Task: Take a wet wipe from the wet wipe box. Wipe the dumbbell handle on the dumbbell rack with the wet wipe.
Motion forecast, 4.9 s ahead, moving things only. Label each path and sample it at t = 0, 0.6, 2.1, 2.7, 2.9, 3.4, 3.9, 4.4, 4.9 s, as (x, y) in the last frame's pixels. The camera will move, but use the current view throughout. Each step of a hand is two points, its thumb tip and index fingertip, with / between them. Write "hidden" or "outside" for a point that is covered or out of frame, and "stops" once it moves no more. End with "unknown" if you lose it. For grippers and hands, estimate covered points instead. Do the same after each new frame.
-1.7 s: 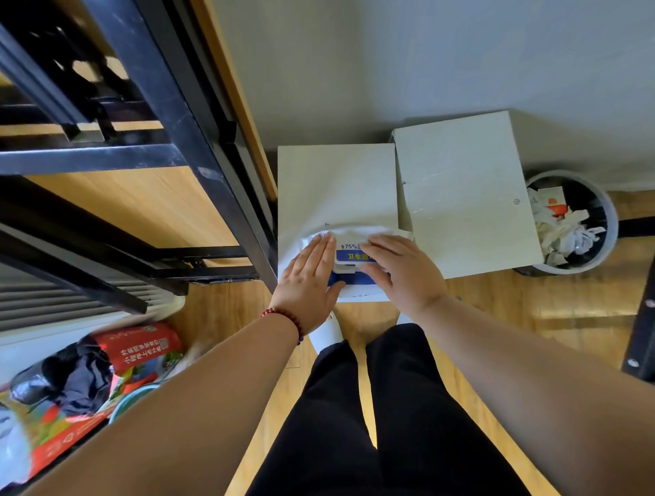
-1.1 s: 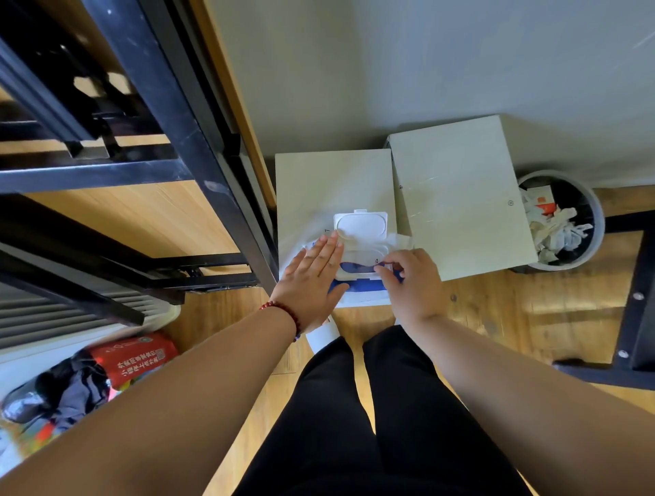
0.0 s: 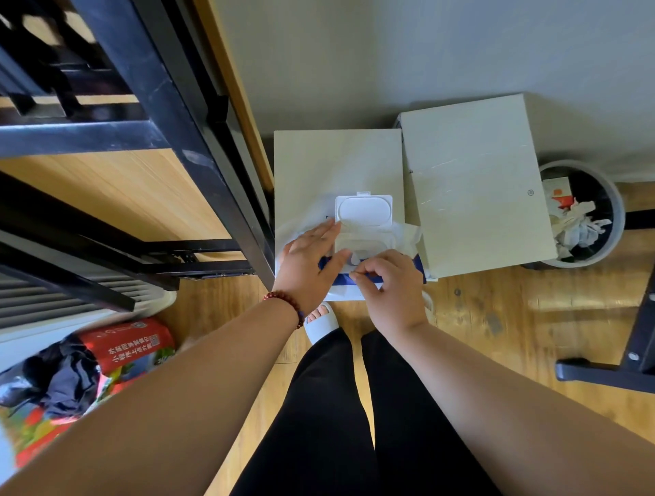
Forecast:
blue and white wet wipe pack with flip lid: (354, 262) (355, 263) (357, 264) (360, 264) (362, 263) (360, 266) (380, 269) stops
white wet wipe: hidden hidden (361, 251) (364, 250) (368, 237) (365, 223) (374, 202) (413, 230) (509, 252)
left hand: (342, 245)/(335, 215) (337, 247)/(335, 213) (334, 250)/(338, 217) (339, 248)/(341, 216) (339, 246)/(342, 216) (339, 244)/(339, 214) (331, 227)/(326, 189) (375, 235)/(377, 187) (478, 247)/(489, 194)
right hand: (353, 272)/(359, 275) (367, 257)/(366, 260) (370, 245)/(371, 254) (369, 248)/(372, 255) (382, 238)/(385, 245) (361, 232)/(378, 242) (391, 212)/(385, 195) (442, 281)/(437, 230) (544, 330)/(543, 264)

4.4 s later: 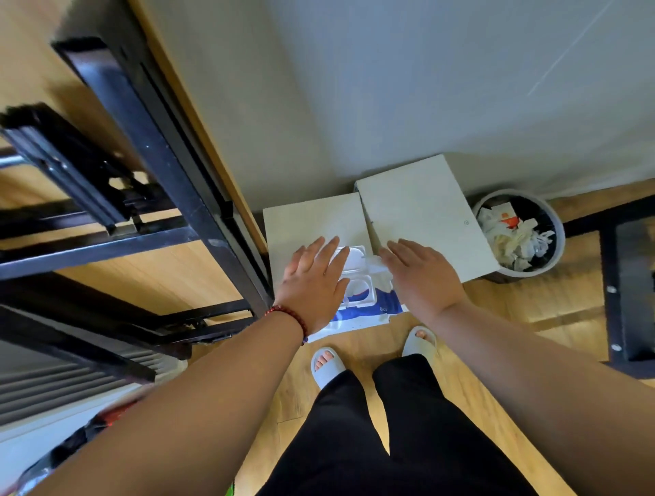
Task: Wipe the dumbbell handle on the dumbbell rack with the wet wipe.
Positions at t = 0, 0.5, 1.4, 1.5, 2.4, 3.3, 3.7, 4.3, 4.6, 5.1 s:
white wet wipe: (378, 265) (447, 270) outside outside outside outside outside outside outside outside
left hand: (346, 273)/(343, 239) (417, 270)/(417, 232) outside outside outside outside outside outside outside outside
right hand: (408, 301)/(395, 262) (487, 325)/(472, 274) outside outside outside outside outside outside outside outside

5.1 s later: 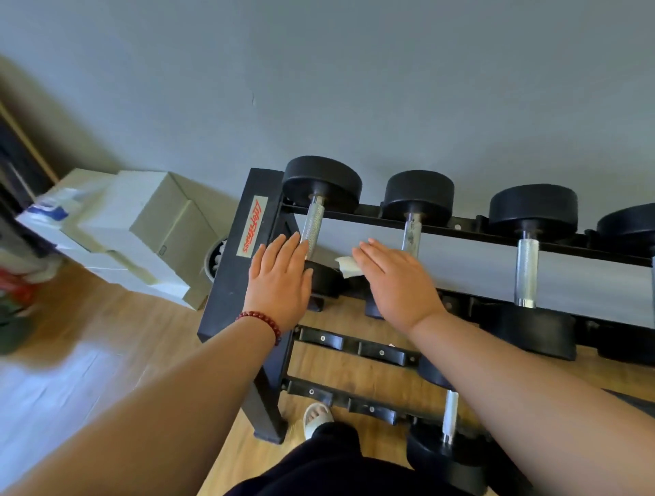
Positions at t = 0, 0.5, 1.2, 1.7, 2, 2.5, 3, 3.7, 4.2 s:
white wet wipe: (350, 266) (310, 217) (297, 221) (300, 215) (300, 210) (297, 218) (304, 205) (313, 215) (310, 210)
left hand: (310, 265)/(304, 233) (285, 218)/(277, 194) (275, 221)/(269, 208) (277, 223)/(273, 210) (278, 225)/(275, 211) (283, 227)/(276, 212) (286, 245)/(292, 240) (280, 240)/(291, 249) (279, 239)/(290, 246)
right hand: (377, 288)/(359, 251) (333, 230)/(318, 202) (319, 228)/(299, 213) (324, 219)/(305, 205) (324, 217)/(304, 207) (321, 231)/(298, 221) (326, 218)/(304, 204) (322, 232)/(298, 221) (328, 222)/(303, 214)

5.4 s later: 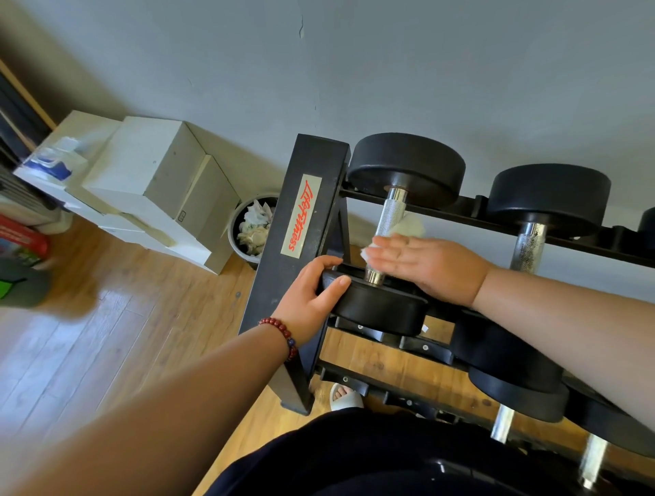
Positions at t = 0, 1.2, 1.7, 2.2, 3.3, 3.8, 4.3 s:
white wet wipe: (397, 233) (398, 227) (381, 235) (390, 234) (390, 219) (401, 208) (397, 234)
left hand: (345, 277)/(346, 260) (348, 276)/(345, 261) (345, 256)/(349, 243) (342, 257)/(351, 246) (345, 260)/(358, 251) stops
right hand: (400, 264)/(367, 256) (398, 261)/(365, 254) (379, 239)/(376, 230) (388, 228)/(394, 220) (392, 211)/(395, 213) (397, 206)/(404, 207) (391, 227)/(400, 226)

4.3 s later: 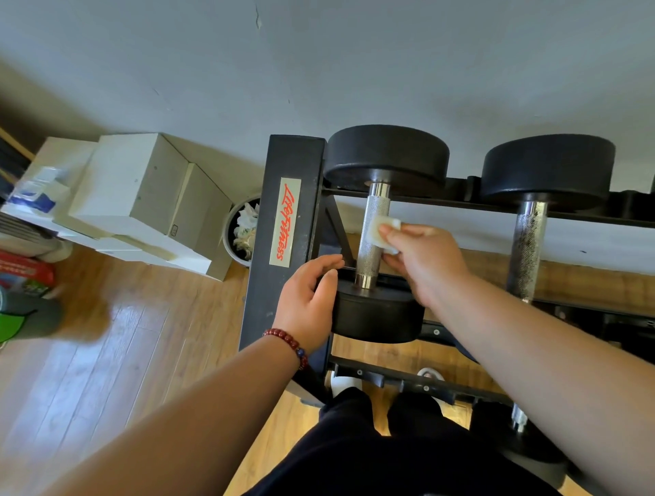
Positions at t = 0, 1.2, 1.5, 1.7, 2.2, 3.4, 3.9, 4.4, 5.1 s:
white wet wipe: (385, 233) (376, 269) (374, 247) (366, 251) (380, 253) (368, 257) (378, 234) (377, 225) (384, 206)
left hand: (329, 269)/(342, 257) (329, 267)/(343, 256) (331, 268)/(341, 255) (334, 268)/(339, 251) (326, 260)/(341, 250) (353, 270)/(336, 245) stops
right hand: (377, 227)/(387, 224) (367, 263)/(372, 259) (367, 249)/(366, 238) (366, 230)/(360, 238) (377, 252)/(361, 247) (372, 259)/(353, 257) (385, 240)/(363, 236) (381, 225)/(363, 221) (384, 214)/(374, 205)

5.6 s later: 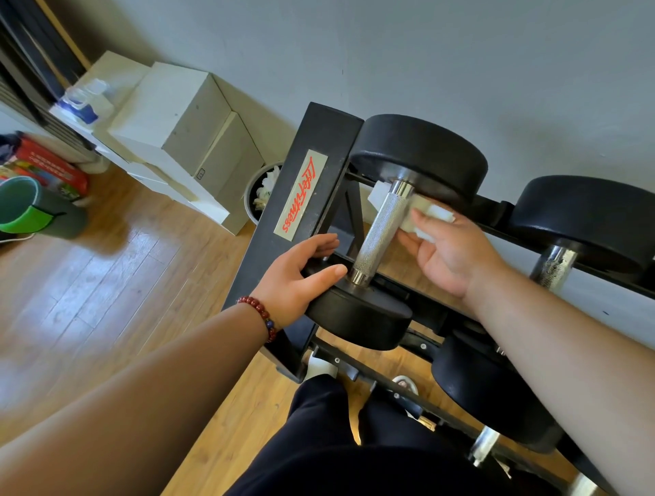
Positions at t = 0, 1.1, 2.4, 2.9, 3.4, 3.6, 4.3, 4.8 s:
white wet wipe: (411, 210) (426, 241) (373, 238) (376, 254) (359, 268) (363, 269) (369, 241) (367, 253)
left hand: (344, 263)/(340, 236) (353, 270)/(341, 235) (373, 230)/(383, 236) (380, 261)/(383, 257) (367, 279)/(358, 275) (368, 278)/(365, 275) (375, 251)/(371, 254) (383, 252)/(365, 255)
right hand: (408, 212)/(403, 197) (424, 242)/(421, 222) (390, 252)/(407, 232) (388, 272)/(384, 255) (387, 274)/(388, 256) (385, 275)/(387, 257) (385, 278)/(388, 258) (370, 277)/(377, 260)

